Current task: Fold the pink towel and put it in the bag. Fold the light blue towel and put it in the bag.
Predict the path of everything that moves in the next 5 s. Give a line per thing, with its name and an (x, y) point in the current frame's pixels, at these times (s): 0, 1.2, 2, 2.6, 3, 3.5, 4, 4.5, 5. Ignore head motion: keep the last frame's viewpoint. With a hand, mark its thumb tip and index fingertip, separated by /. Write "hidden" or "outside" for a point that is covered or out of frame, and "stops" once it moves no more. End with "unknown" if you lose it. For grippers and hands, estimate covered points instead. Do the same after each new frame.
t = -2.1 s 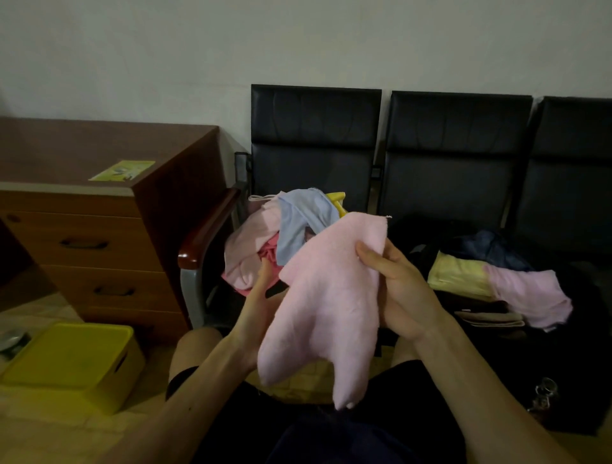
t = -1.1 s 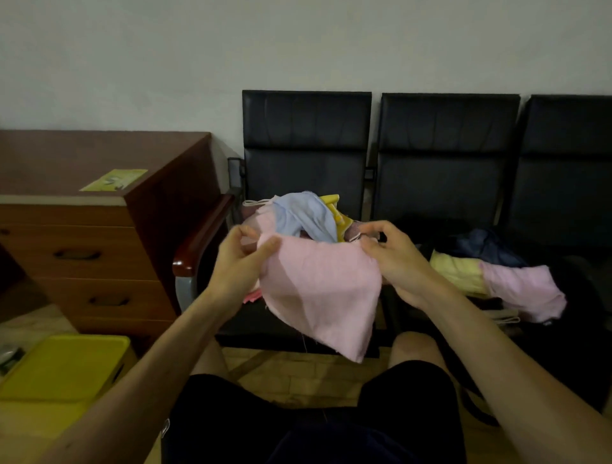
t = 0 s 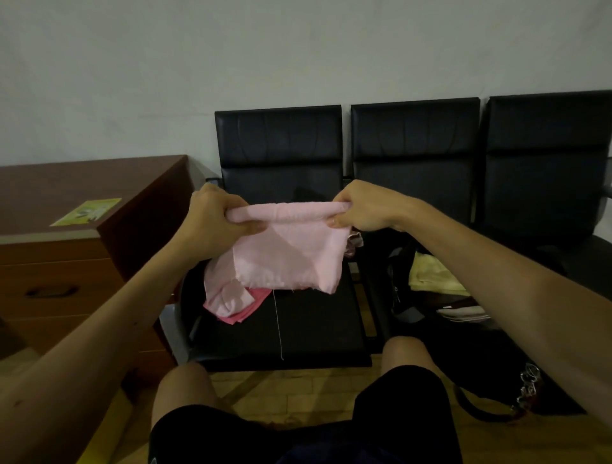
pink towel: (289, 246) (410, 294) (439, 271) stops
light blue towel: (286, 235) (286, 235) (286, 235) (286, 235) (286, 235) (288, 236) (282, 229) (287, 206) (297, 182)
left hand: (264, 222)/(257, 212) (388, 285)/(388, 277) (423, 270)/(419, 259) (385, 250)/(389, 255) (282, 287)/(281, 288) (265, 282)/(264, 286) (265, 245)/(265, 251) (268, 88)/(271, 106) outside/(254, 4)
right hand: (327, 223)/(326, 220) (431, 271)/(432, 271) (451, 264)/(461, 265) (433, 257)/(430, 261) (305, 292)/(305, 288) (270, 281)/(275, 286) (281, 253)/(277, 257) (269, 136)/(283, 147) (324, 45)/(313, 69)

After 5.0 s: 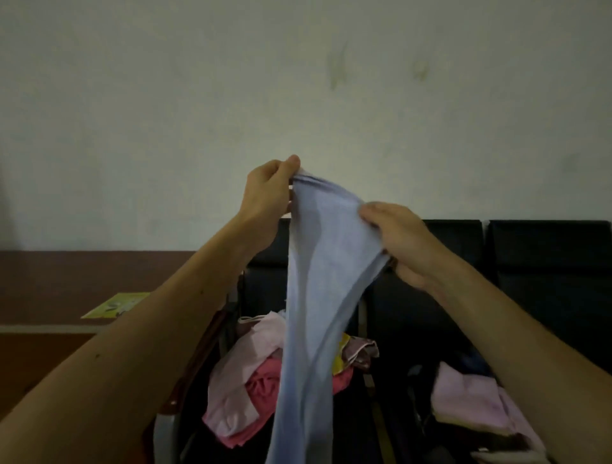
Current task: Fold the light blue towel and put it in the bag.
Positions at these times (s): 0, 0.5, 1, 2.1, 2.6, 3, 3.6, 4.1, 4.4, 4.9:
light blue towel: (320, 297) (325, 317) (317, 328) (316, 427) (303, 463) outside outside outside outside outside
left hand: (295, 157)/(305, 178) (286, 194)/(309, 213) (277, 224)/(277, 233) (290, 313)/(314, 325) (256, 368)/(270, 376) (237, 386)/(257, 388) (300, 453)/outside (301, 401)/(311, 415) (294, 393)/(303, 401) (283, 366)/(282, 365)
right hand: (356, 208)/(347, 225) (342, 234)/(365, 216) (362, 243)/(376, 235) (348, 380)/(329, 382) outside outside (349, 382)/(341, 378) (351, 435)/(317, 455) (342, 444)/(316, 438) (345, 422)/(347, 403)

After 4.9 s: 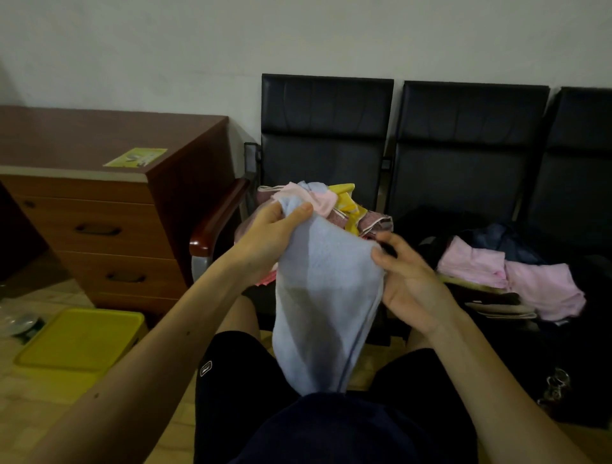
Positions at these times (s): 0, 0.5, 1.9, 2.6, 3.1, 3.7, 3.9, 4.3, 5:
light blue towel: (325, 297) (341, 259) (324, 256) (329, 250) (309, 266) (341, 263) (340, 268) (347, 246) (347, 246)
left hand: (310, 201)/(308, 204) (308, 218)/(298, 178) (295, 204)/(293, 195) (306, 185)/(304, 187) (316, 140)/(318, 142) (285, 190)/(281, 187) (290, 192)/(312, 205) (300, 193)/(344, 218) (312, 188)/(317, 180)
right hand: (370, 251)/(373, 237) (384, 185)/(382, 169) (366, 192)/(361, 184) (357, 206)/(370, 206) (344, 256)/(331, 249) (361, 215)/(347, 206) (374, 193)/(358, 190) (383, 182)/(365, 182) (377, 200)/(400, 181)

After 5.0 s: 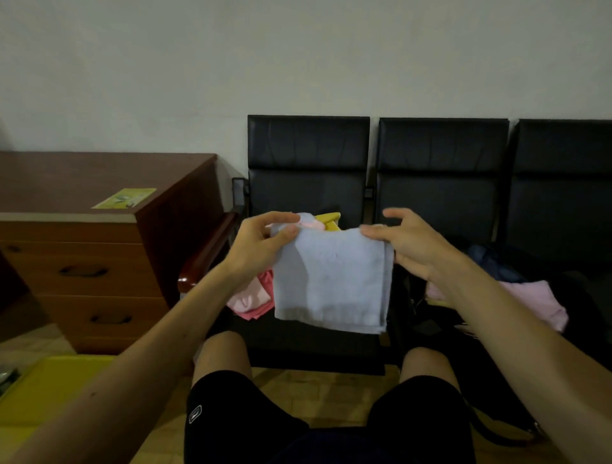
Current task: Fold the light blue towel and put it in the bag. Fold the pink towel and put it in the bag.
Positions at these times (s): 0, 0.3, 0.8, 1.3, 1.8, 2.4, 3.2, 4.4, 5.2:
light blue towel: (333, 277) (325, 254) (333, 254) (352, 256) (412, 275) (488, 316) (524, 295) hidden hidden
pink towel: (247, 297) (247, 297) (247, 297) (247, 297) (247, 297) (247, 297) hidden (258, 219) (241, 160)
left hand: (295, 224)/(300, 216) (301, 229)/(300, 202) (312, 229)/(302, 216) (350, 211)/(344, 199) (360, 246)/(396, 268) (465, 296)/(466, 297) (501, 297)/(494, 278) (254, 305)/(252, 299) (271, 229)/(264, 224)
right hand: (357, 233)/(379, 213) (345, 246)/(345, 208) (358, 243)/(365, 233) (375, 254)/(370, 246) (420, 241)/(409, 247) (503, 314)/(498, 319) (537, 292)/(550, 295) (266, 298)/(264, 297) (266, 220)/(264, 226)

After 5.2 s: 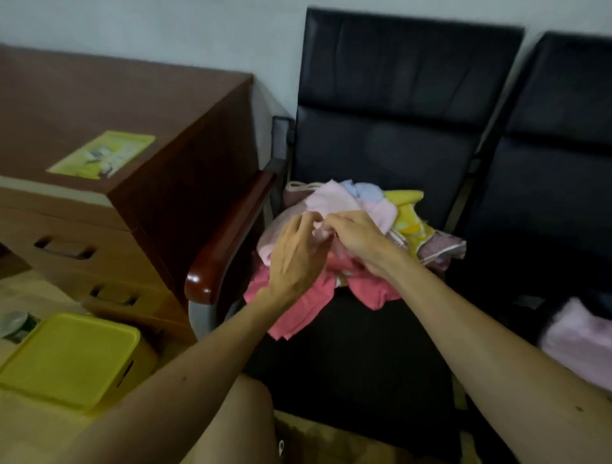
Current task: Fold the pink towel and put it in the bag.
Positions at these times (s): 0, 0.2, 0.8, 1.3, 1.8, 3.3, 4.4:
pink towel: (325, 210) (364, 199) outside hidden hidden outside outside
left hand: (330, 237)/(319, 225) (380, 126)/(372, 106) unknown
right hand: (325, 224)/(320, 236) (378, 107)/(372, 126) unknown

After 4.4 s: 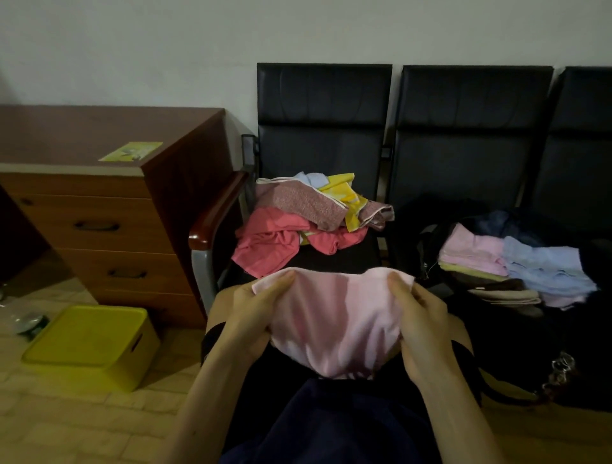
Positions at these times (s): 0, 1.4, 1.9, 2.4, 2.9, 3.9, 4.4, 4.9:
pink towel: (335, 320) (324, 328) (340, 251) (357, 243) (346, 251) (362, 278) (338, 273) (343, 271)
left hand: (294, 274)/(298, 278) (325, 274)/(351, 268) (315, 169)/(342, 168) (297, 136)/(302, 143) (301, 146)/(308, 159) (337, 177)/(366, 197) (277, 184)/(297, 188) (305, 228)/(318, 227)
right hand: (388, 275)/(380, 284) (342, 287)/(331, 276) (378, 176)/(371, 173) (372, 126)/(381, 135) (388, 139)/(387, 145) (380, 204)/(371, 214) (352, 256)/(343, 245) (369, 175)/(352, 171)

